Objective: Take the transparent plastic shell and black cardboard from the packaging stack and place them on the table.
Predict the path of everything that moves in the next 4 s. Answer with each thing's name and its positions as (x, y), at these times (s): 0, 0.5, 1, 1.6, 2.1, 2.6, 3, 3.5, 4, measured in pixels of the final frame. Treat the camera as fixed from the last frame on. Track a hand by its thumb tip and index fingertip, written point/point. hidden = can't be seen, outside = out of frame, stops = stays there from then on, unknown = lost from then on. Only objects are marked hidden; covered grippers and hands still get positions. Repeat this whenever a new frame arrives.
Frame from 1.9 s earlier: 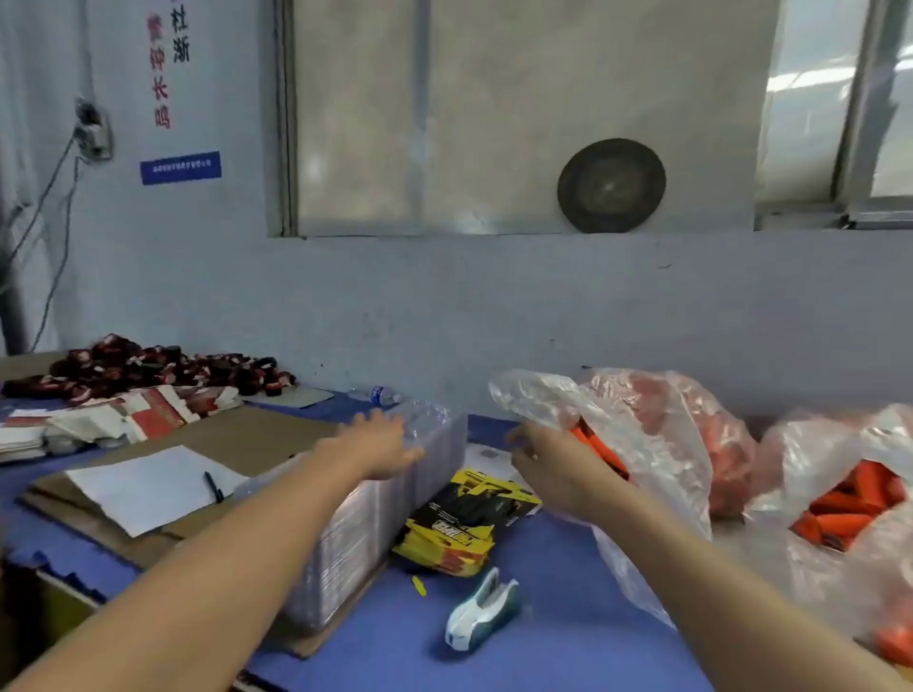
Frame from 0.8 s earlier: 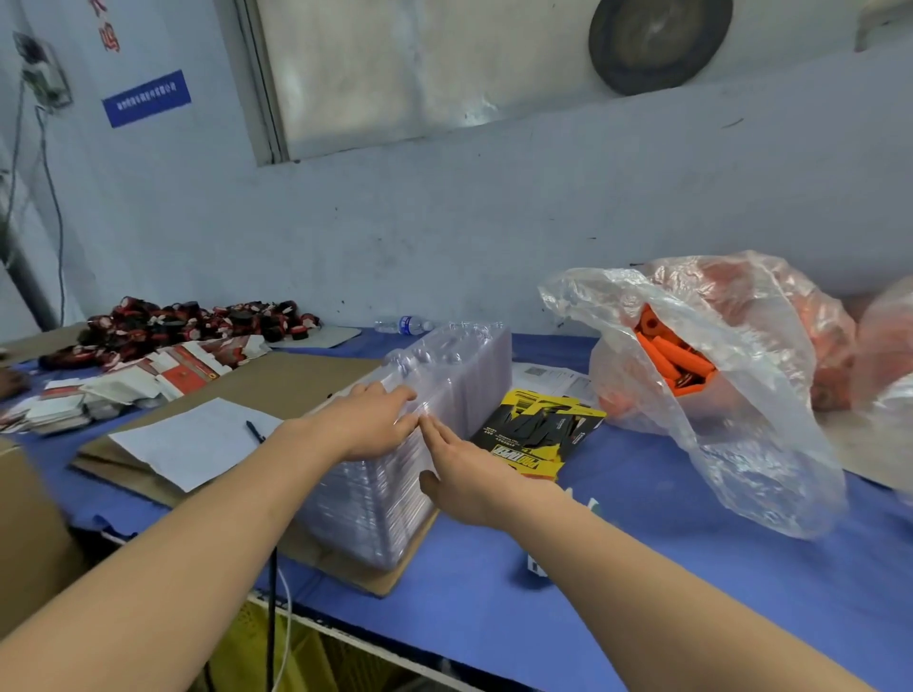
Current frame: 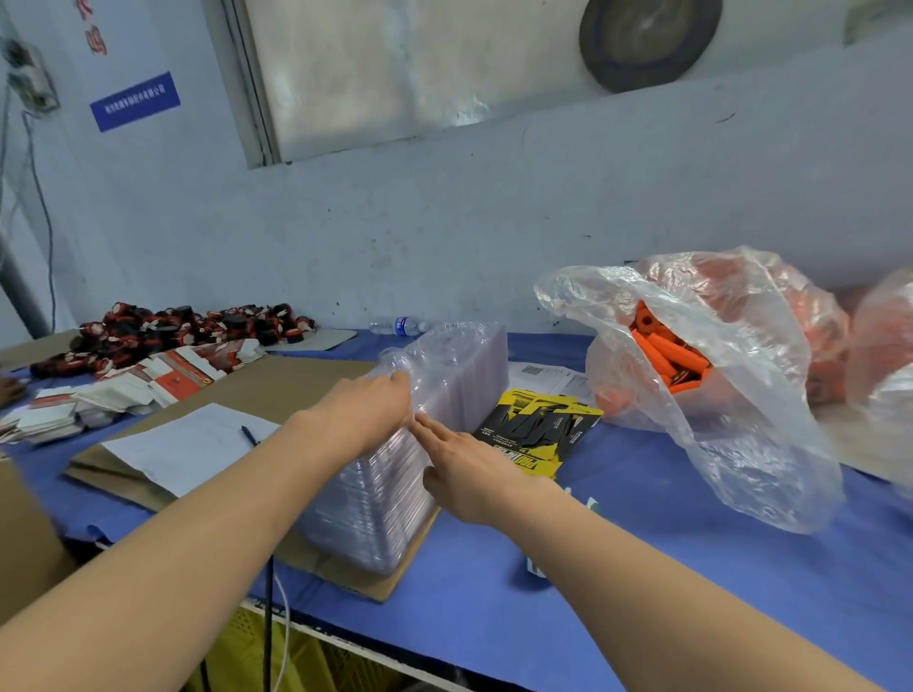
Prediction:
transparent plastic clamshell: (404, 380) (427, 212) (540, 326) (867, 613) outside (837, 621) (824, 620) stops
left hand: (387, 401)/(389, 393) (297, 203)/(277, 208) (448, 216)/(442, 219) (667, 488)/(658, 500) (696, 523)/(701, 527) (635, 491)/(647, 468) (608, 469)/(611, 452) (557, 467)/(540, 459) (539, 451)/(533, 466)
right hand: (426, 466)/(405, 410) (473, 296)/(517, 249) (781, 175)/(758, 149) (809, 494)/(790, 495) (749, 538)/(745, 523) (723, 521)/(707, 516) (730, 494)/(711, 491) (716, 486)/(694, 480) (694, 484)/(671, 478)

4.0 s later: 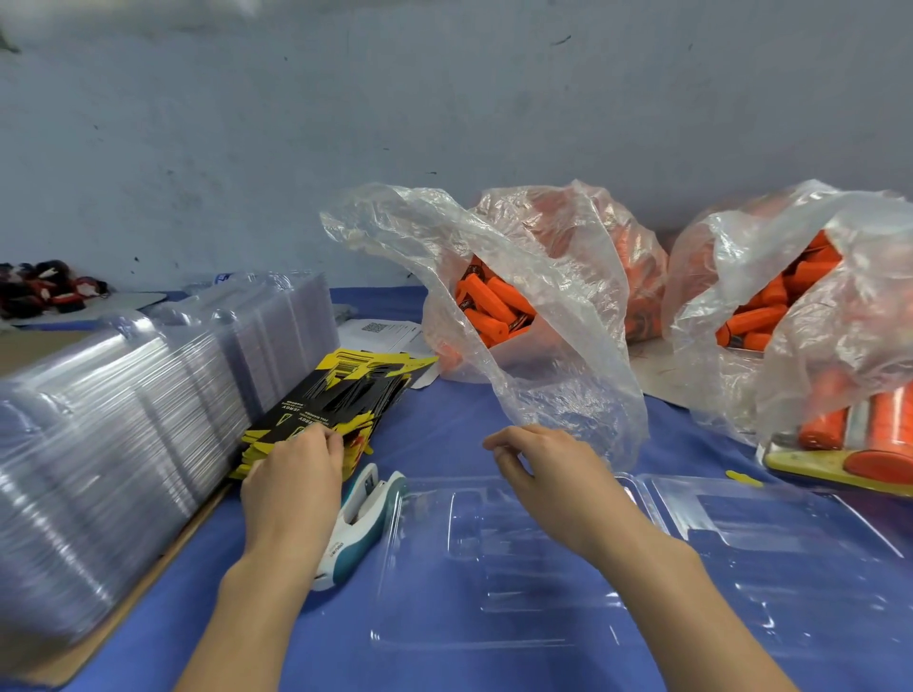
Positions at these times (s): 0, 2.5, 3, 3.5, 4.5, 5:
black and yellow cardboard insert: (331, 402) hidden (253, 359) (456, 440) (490, 544) (506, 557)
right hand: (501, 444)/(483, 439) (343, 423)/(329, 410) (413, 366)/(408, 333) (577, 385)/(551, 386) (636, 445)/(609, 433) (556, 449)/(529, 436)

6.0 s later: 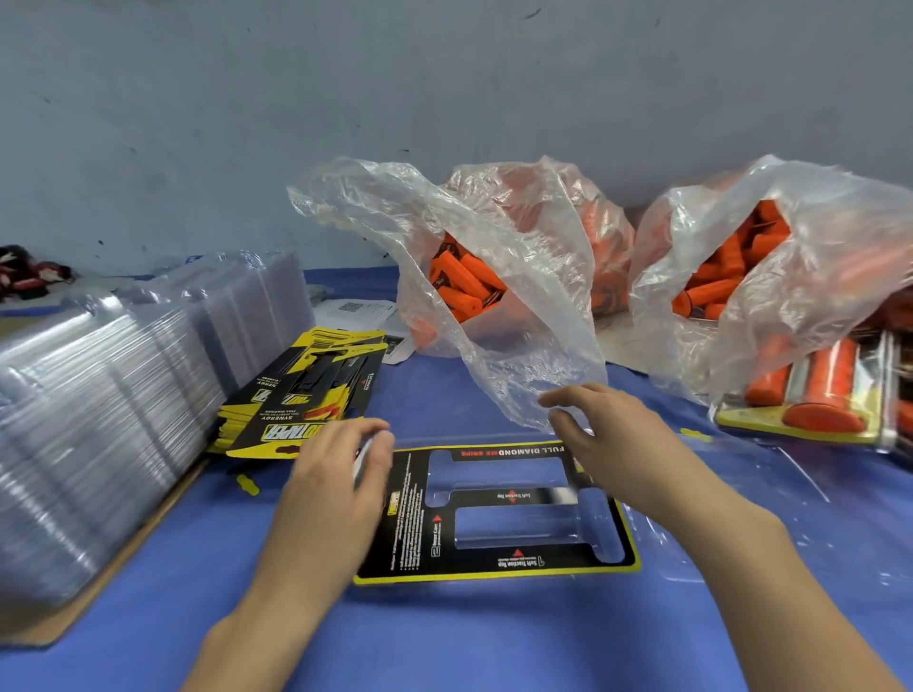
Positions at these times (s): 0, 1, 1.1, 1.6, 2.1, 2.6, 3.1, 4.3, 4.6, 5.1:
left hand: (388, 439)/(395, 436) (415, 601)/(409, 570) (409, 598)/(405, 570) (394, 592)/(389, 564) (399, 596)/(398, 529) (620, 588)/(611, 534) (639, 591)/(634, 556) (598, 521)/(588, 492) (466, 443)/(468, 430) (474, 497)/(465, 447)
right hand: (554, 405)/(536, 396) (521, 609)/(516, 578) (519, 601)/(517, 575) (524, 588)/(533, 575) (526, 546)/(529, 541) (607, 415)/(587, 409) (600, 418)/(580, 410) (610, 403)/(585, 392) (558, 423)/(536, 390) (530, 468)/(530, 450)

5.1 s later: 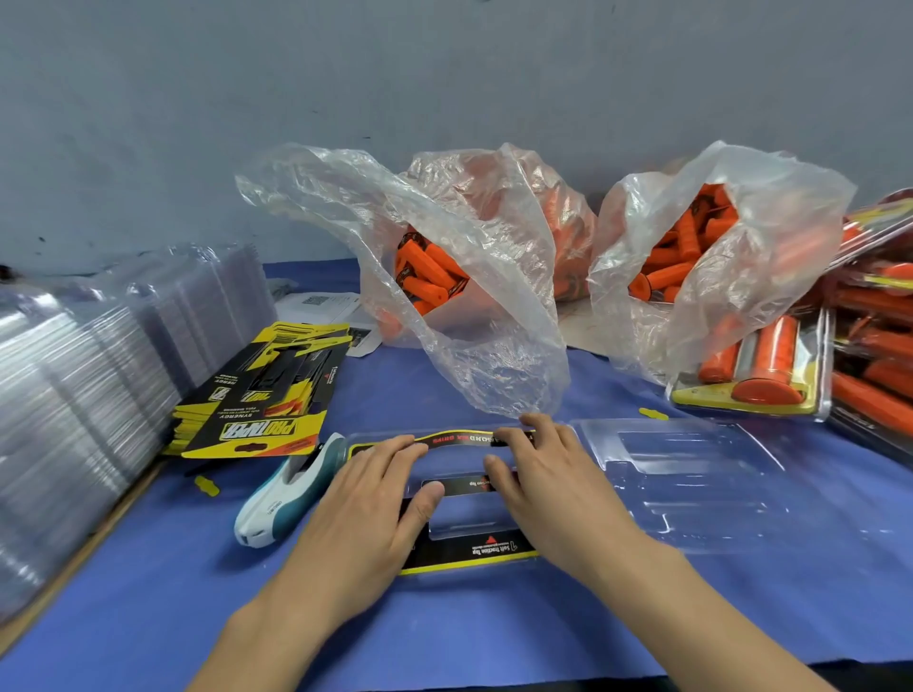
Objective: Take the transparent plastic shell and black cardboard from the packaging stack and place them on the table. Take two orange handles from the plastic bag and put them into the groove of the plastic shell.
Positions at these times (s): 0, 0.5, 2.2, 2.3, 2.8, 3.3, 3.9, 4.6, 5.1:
orange handle grip: hidden hidden hidden hidden (428, 274) (427, 244) (541, 355) (489, 327) (466, 328)
left hand: (435, 483)/(428, 434) (394, 454)/(395, 435) (433, 273)/(430, 281) (432, 279)/(423, 283) (451, 289)/(438, 292) (440, 208)/(417, 220) (544, 391)/(542, 372) (425, 329)/(420, 342) (403, 326)/(397, 344)
right hand: (492, 451)/(493, 434) (510, 427)/(506, 404) (563, 299)/(544, 287) (567, 300)/(547, 286) (570, 295)/(551, 284) (489, 297)/(507, 231) (567, 312)/(551, 322) (494, 303)/(477, 297) (516, 298)/(487, 301)

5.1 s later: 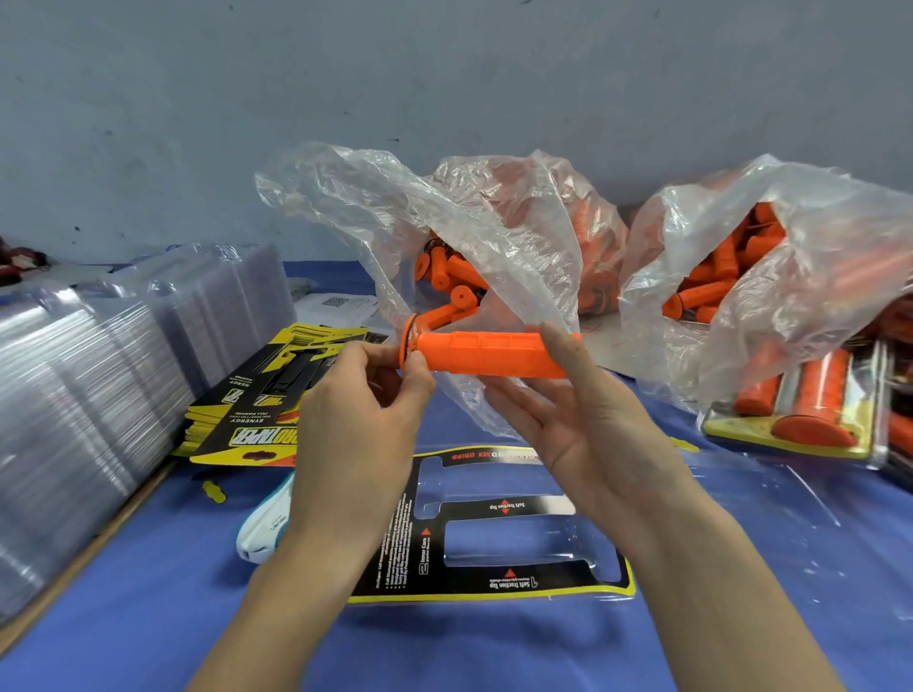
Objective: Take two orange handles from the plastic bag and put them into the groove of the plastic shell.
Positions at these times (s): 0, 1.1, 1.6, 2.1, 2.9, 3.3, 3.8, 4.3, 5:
orange handle grip: (489, 352) (496, 480) (495, 484) (509, 480) stops
orange handle grip: hidden hidden hidden hidden hidden hidden (438, 355) (433, 373) (511, 421)
left hand: (422, 348)/(415, 366) (436, 459)/(431, 507) (443, 459)/(425, 511) (426, 412)/(416, 452) (487, 319)/(468, 315) (459, 254)/(458, 262) (378, 348)/(392, 342) (372, 368)/(390, 361) (504, 439)/(498, 407)
right hand: (546, 326)/(513, 324) (571, 440)/(566, 420) (569, 450)/(565, 432) (564, 420)/(556, 406) (565, 358)/(550, 365) (582, 348)/(563, 345) (503, 330)/(471, 338) (490, 351)/(469, 353) (614, 396)/(586, 376)

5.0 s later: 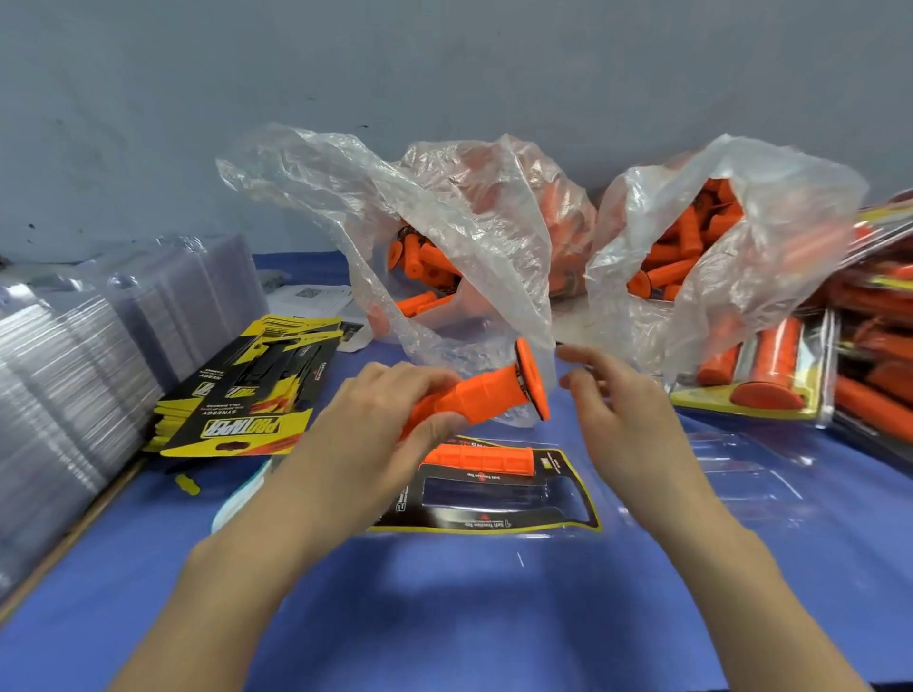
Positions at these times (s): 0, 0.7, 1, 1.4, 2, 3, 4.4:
orange handle grip: (478, 395) (526, 493) (523, 500) (525, 508) (499, 447) (505, 327) (465, 306)
left hand: (470, 412)/(466, 383) (523, 498)/(521, 460) (522, 505)/(519, 472) (524, 513)/(520, 479) (476, 454)/(491, 438) (427, 422)/(400, 470) (433, 314)/(459, 288)
right hand: (579, 368)/(552, 351) (595, 444)/(567, 410) (594, 446)/(565, 409) (587, 449)/(562, 411) (596, 439)/(564, 406) (567, 324)/(564, 302) (561, 321)/(552, 303)

